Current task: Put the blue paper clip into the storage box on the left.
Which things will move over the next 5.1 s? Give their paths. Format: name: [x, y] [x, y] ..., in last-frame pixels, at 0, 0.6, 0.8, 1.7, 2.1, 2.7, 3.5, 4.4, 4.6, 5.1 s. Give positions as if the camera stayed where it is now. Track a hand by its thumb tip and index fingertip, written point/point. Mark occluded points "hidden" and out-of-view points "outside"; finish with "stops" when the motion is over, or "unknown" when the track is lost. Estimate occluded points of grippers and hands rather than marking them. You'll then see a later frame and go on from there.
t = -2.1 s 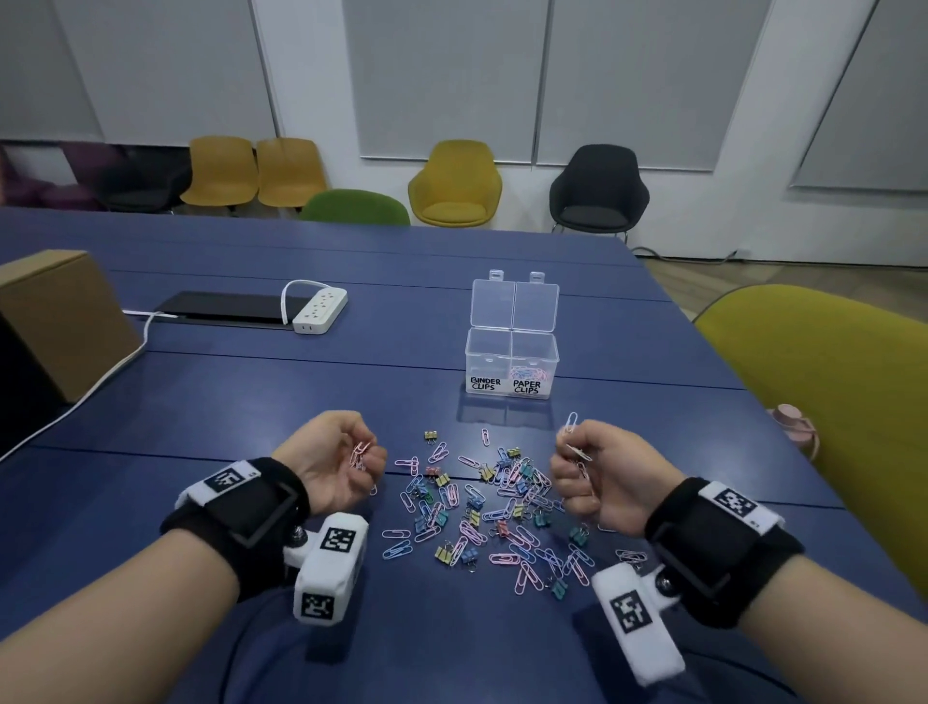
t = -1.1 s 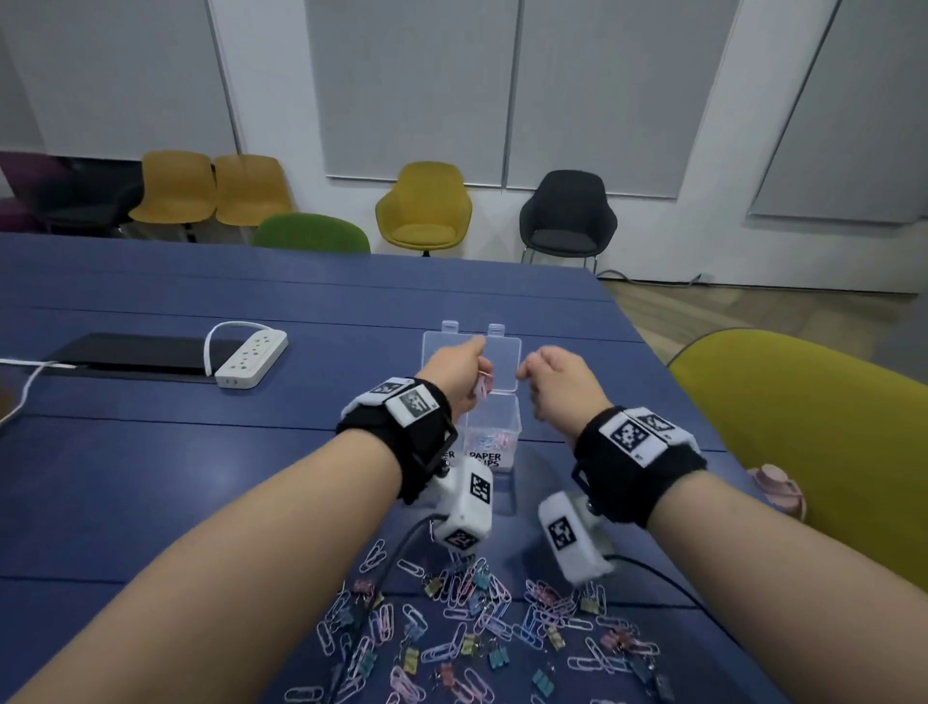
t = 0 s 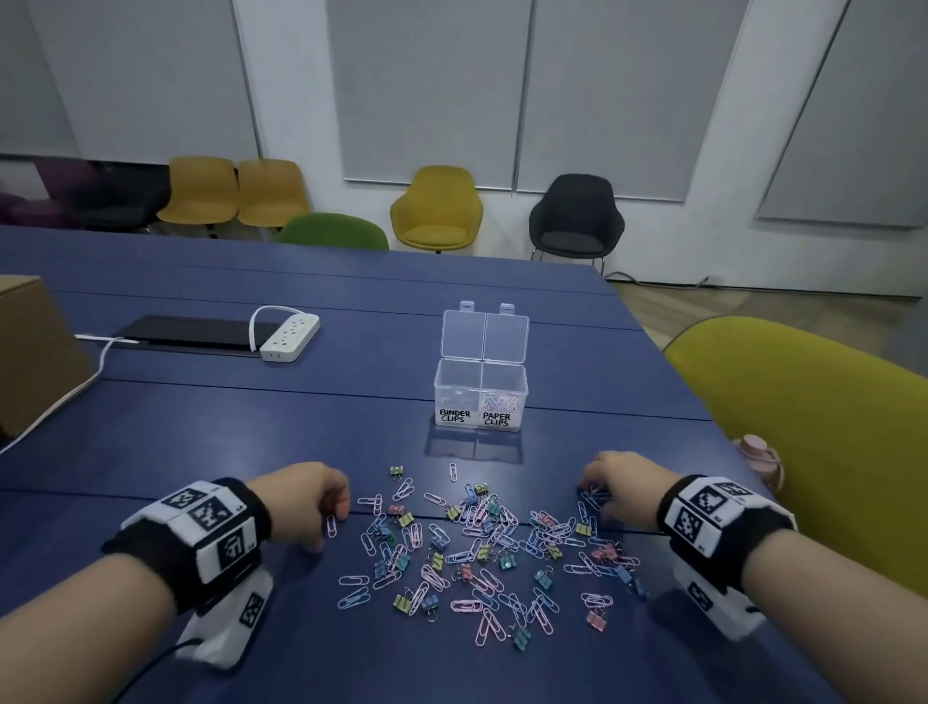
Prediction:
left hand: [318, 541]/[343, 519] [359, 497]/[361, 495] [374, 489]/[371, 480] [381, 468]/[391, 464] [411, 439]/[402, 449] [424, 532]/[447, 531] [420, 479]/[424, 481] [423, 534]/[417, 527] [422, 531]/[413, 527] [416, 521]/[397, 529]
right hand: [606, 502]/[577, 482] [603, 501]/[599, 503] [600, 505]/[600, 504] [564, 497]/[561, 498] [616, 453]/[630, 457] [591, 537]/[592, 527] [598, 519]/[601, 523] [530, 544]/[525, 520] [526, 539]/[517, 516] [527, 526]/[510, 519]

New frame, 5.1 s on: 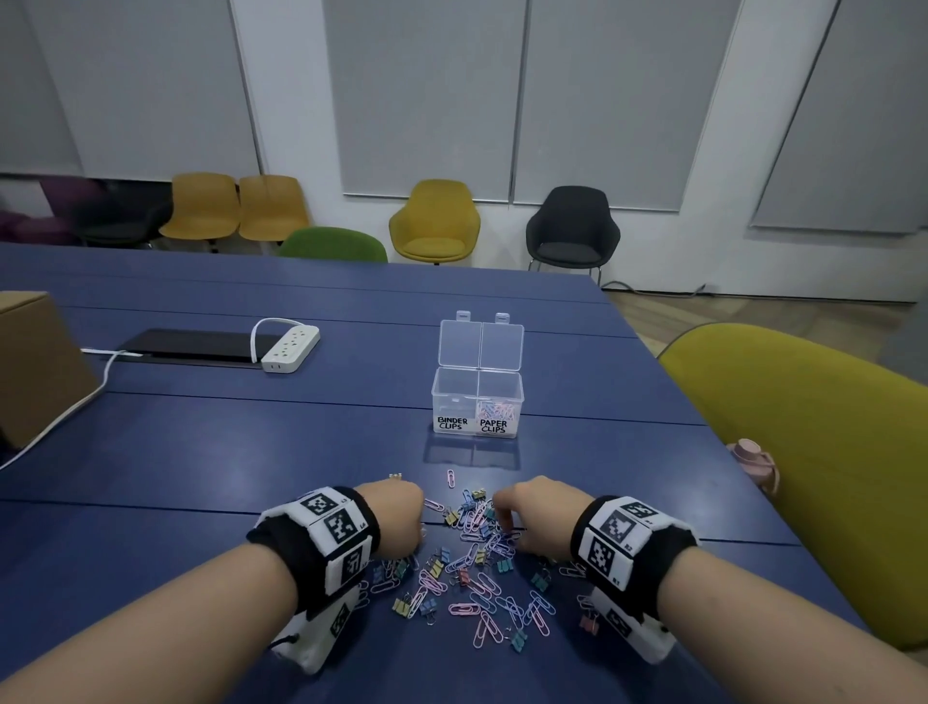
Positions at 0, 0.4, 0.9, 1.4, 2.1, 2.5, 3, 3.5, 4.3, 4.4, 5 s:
bunch of pink paper clips: hidden [404, 514] [409, 481] [483, 357] hidden hidden hidden hidden hidden hidden hidden
left hand: [414, 527]/[395, 534] [428, 502]/[422, 508] [429, 466]/[435, 469] [491, 317]/[500, 345] [465, 431]/[464, 432] [471, 528]/[480, 498] [473, 523]/[467, 498] [466, 499]/[458, 502] [455, 476]/[457, 481] [468, 520]/[461, 521] [449, 535]/[441, 536]
right hand: [522, 530]/[506, 524] [523, 545]/[522, 550] [540, 491]/[533, 478] [549, 396]/[535, 391] [517, 401]/[518, 407] [501, 523]/[509, 503] [505, 526]/[513, 507] [511, 525]/[520, 525] [527, 536]/[522, 540] [522, 534]/[497, 532] [510, 537]/[508, 536]

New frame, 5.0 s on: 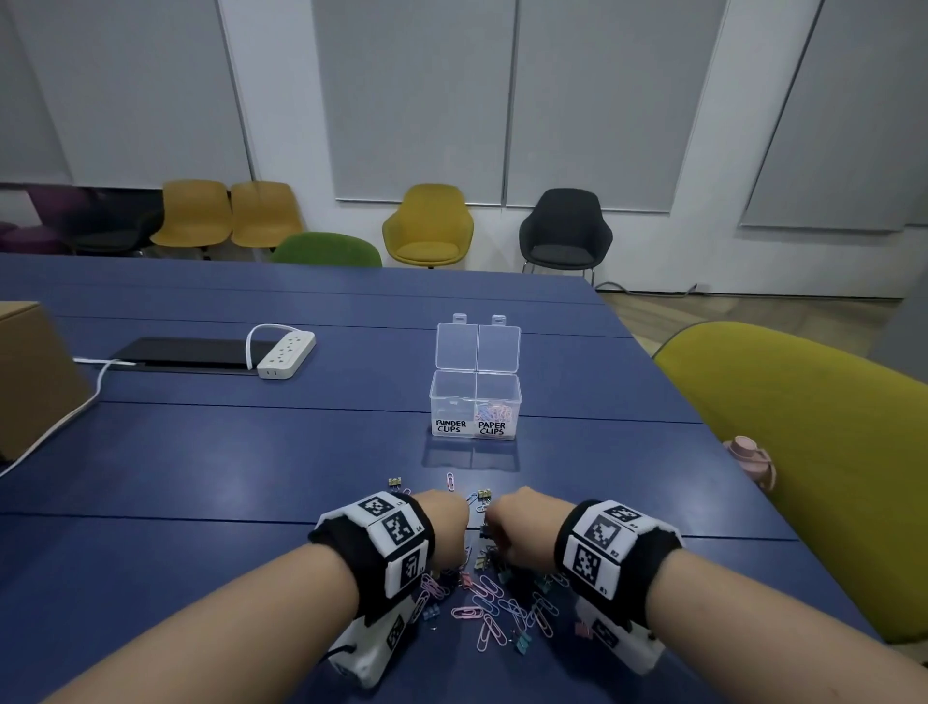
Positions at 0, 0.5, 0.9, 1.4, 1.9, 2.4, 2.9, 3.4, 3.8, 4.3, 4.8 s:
bunch of pink and blue paper clips: hidden hidden [418, 476] hidden hidden hidden [444, 523] hidden hidden hidden [380, 514]
bunch of pink and blue paper clips: hidden hidden [561, 501] hidden hidden hidden [541, 538] hidden hidden hidden [537, 517]
left hand: [450, 538]/[442, 539] [453, 518]/[438, 528] [420, 480]/[414, 480] [484, 532]/[469, 530] [484, 614]/[486, 594] [480, 543]/[474, 555] [452, 501]/[448, 504] [486, 556]/[466, 562] [478, 575]/[479, 576] [474, 541]/[467, 552] [390, 488]/[398, 482]
right hand: [512, 539]/[509, 538] [523, 530]/[525, 538] [546, 485]/[535, 472] [545, 607]/[547, 593] [537, 595]/[528, 588] [536, 569]/[533, 578] [528, 513]/[530, 519] [546, 519]/[532, 530] [508, 600]/[523, 579] [519, 577]/[532, 574] [525, 503]/[535, 502]

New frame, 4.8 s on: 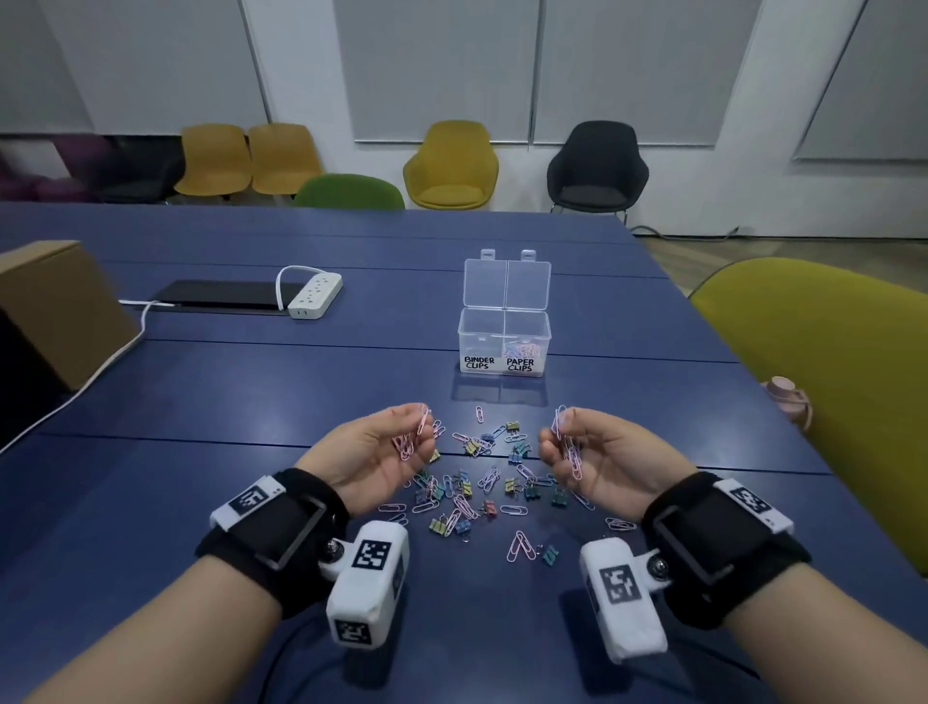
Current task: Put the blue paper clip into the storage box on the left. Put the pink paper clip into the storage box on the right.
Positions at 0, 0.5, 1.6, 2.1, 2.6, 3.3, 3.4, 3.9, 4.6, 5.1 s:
bunch of pink and blue paper clips: [413, 438] hidden [403, 456] [484, 349] hidden hidden hidden hidden hidden hidden
bunch of pink and blue paper clips: [567, 443] hidden hidden [567, 377] hidden hidden hidden hidden hidden hidden
left hand: [423, 415]/[430, 409] [426, 471]/[389, 477] [417, 447]/[409, 446] [499, 331]/[503, 338] [495, 253]/[517, 280] [560, 433]/[565, 433] [566, 448]/[573, 446] [547, 452]/[548, 438] [570, 469]/[561, 447] [556, 410]/[564, 419]
right hand: [555, 431]/[565, 428] [508, 509]/[538, 517] [516, 518]/[531, 517] [562, 376]/[554, 367] [530, 248]/[535, 261] [624, 427]/[620, 428] [621, 442]/[608, 441] [584, 471]/[583, 457] [593, 458]/[604, 446] [609, 433]/[623, 426]

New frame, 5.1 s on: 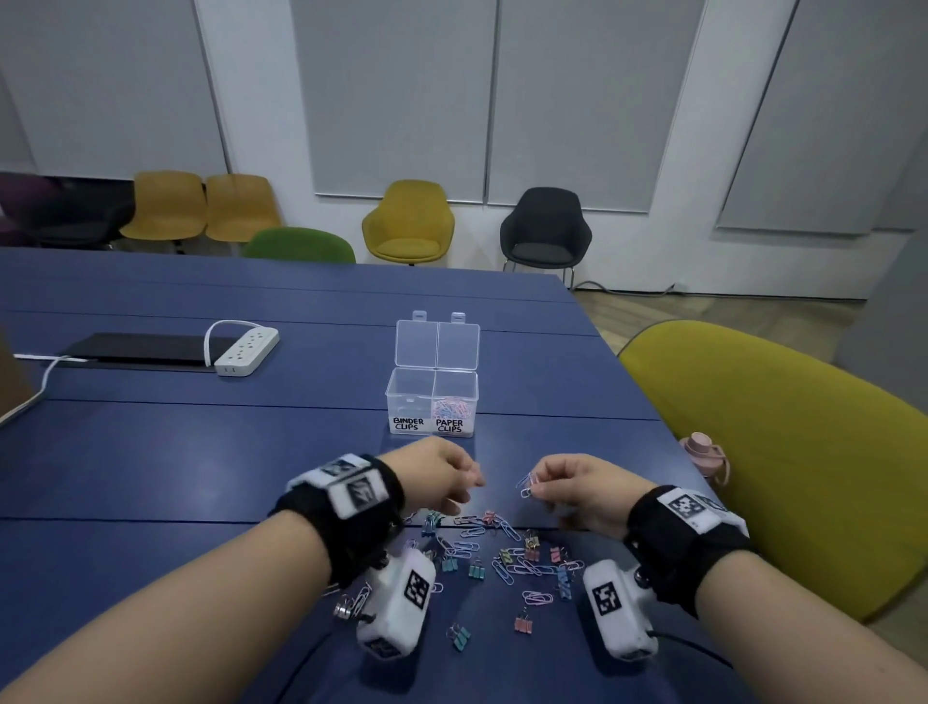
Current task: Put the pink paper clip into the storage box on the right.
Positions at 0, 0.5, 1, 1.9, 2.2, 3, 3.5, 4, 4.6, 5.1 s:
bunch of pink and blue paper clips: [529, 486] [562, 502] [543, 499] [510, 492] [523, 474] [514, 498] hidden hidden hidden hidden
bunch of blue and pink paper clips: hidden hidden hidden [426, 484] [442, 518] hidden hidden hidden hidden hidden
left hand: [474, 476]/[481, 486] [484, 487]/[469, 499] [465, 547]/[461, 532] [435, 470]/[436, 476] [457, 492]/[464, 494] [510, 502]/[493, 511] [466, 483]/[471, 499] [463, 534]/[459, 537] [500, 537]/[497, 536] [502, 536]/[507, 530]
right hand: [526, 499]/[538, 492] [545, 490]/[566, 490] [535, 572]/[544, 557] [506, 507]/[530, 511] [520, 467]/[526, 476] [518, 453]/[504, 469] [563, 503]/[574, 517] [566, 557]/[569, 553] [547, 579]/[550, 559] [550, 573]/[559, 572]

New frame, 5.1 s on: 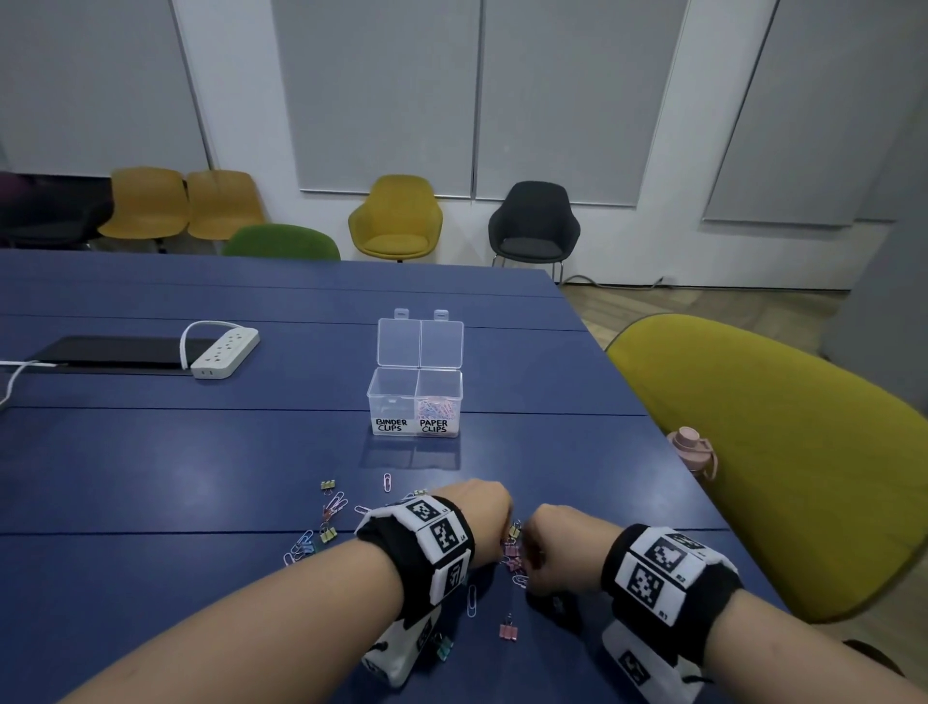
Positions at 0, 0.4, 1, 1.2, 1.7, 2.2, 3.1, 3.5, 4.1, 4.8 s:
bunch of blue and pink paper clips: hidden hidden [364, 488] [368, 495] hidden hidden [359, 511] hidden hidden hidden
left hand: [488, 540]/[494, 533] [481, 542]/[473, 552] [388, 469]/[392, 468] [386, 476]/[398, 471] [458, 530]/[442, 516] [454, 527]/[445, 522] [380, 498]/[384, 491] [400, 505]/[374, 534] [410, 598]/[412, 592] [411, 594]/[396, 601]
right hand: [537, 577]/[546, 576] [546, 522]/[573, 520] [523, 480]/[521, 480] [512, 489]/[507, 498] [483, 525]/[493, 512] [485, 526]/[491, 524] [516, 508]/[506, 526] [520, 536]/[502, 553] [516, 557]/[493, 561] [484, 592]/[503, 571]

